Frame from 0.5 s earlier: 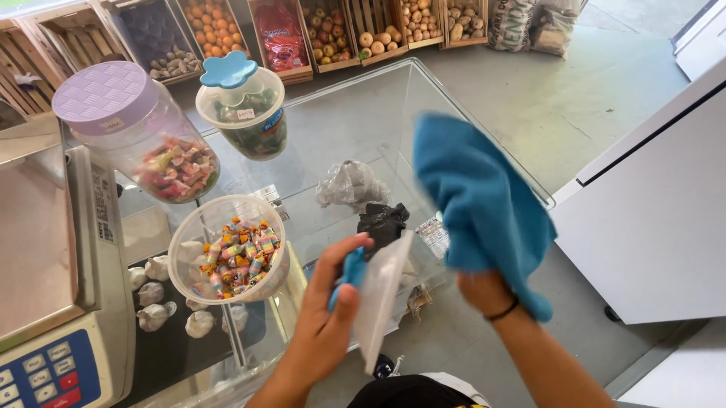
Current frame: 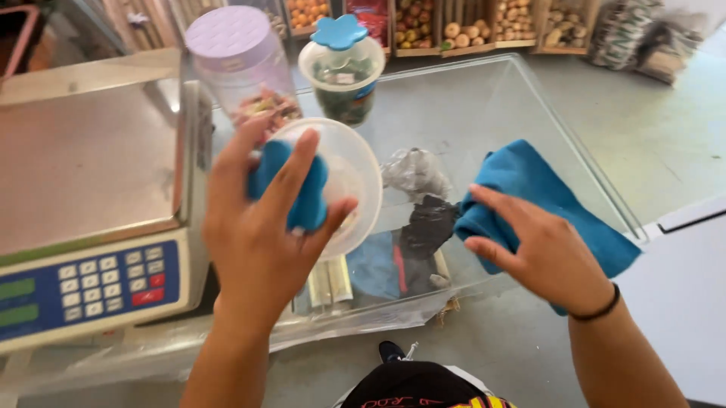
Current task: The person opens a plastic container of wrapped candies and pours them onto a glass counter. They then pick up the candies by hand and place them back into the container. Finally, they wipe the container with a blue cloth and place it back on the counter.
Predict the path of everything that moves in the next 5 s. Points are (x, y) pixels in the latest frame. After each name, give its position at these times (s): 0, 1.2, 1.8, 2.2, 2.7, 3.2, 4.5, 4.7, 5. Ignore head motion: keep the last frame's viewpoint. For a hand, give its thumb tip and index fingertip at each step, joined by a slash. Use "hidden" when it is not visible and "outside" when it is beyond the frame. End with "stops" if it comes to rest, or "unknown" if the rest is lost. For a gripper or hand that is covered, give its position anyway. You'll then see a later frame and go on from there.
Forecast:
blue cloth: (542, 210) (528, 219) (528, 219) (528, 219) (528, 219) (528, 219) (528, 219) (528, 219) (469, 203)
clear plastic tub of multicolored wrapped candies: (323, 215) (360, 239) (456, 92) (447, 83) (439, 78) stops
clear lid with blue flower handle: (312, 187) (351, 208) (474, 47) (455, 44) (450, 36) stops
lidded plastic tub of green candies: (344, 79) (344, 79) (344, 79) (344, 79) (344, 79) (339, 83) (365, 81) stops
left hand: (351, 194)/(309, 137) (386, 233)/(342, 166) (312, 276)/(303, 250) (312, 272)/(309, 254) (322, 273)/(318, 257) (319, 279)/(314, 262) (313, 285)/(313, 286) (293, 300)/(298, 295) (282, 346)/(292, 339)
right hand: (468, 252)/(469, 198) (360, 273)/(389, 188) (458, 109)/(499, 44) (457, 101)/(475, 34) (446, 94)/(497, 3) (335, 106)/(311, 53) (349, 152)/(307, 84) unknown

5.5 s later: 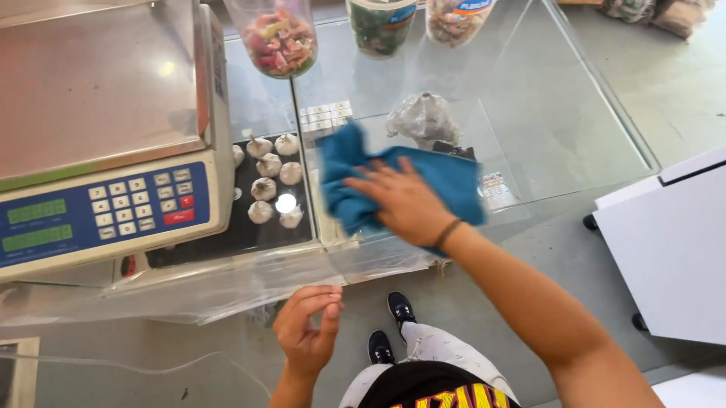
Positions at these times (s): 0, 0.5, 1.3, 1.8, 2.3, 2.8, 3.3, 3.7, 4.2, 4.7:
blue cloth: (397, 187) (687, 292) (545, 236) outside outside (713, 88) (536, 143) (546, 128) (558, 125) (607, 124)
left hand: (332, 303)/(338, 301) (337, 293)/(342, 292) (542, 269)/(523, 266) (677, 120)/(645, 137) (724, 75)/(668, 51) (508, 66)/(504, 89) (413, 121)/(402, 120) (519, 143)/(506, 107) (536, 151)/(508, 112) (497, 127)/(491, 127)
right hand: (379, 212)/(348, 181) (708, 269)/(704, 248) outside/(718, 258) outside outside outside (585, 87)/(593, 82) (517, 152)/(513, 107) (539, 159)/(531, 114) (625, 153)/(613, 137)

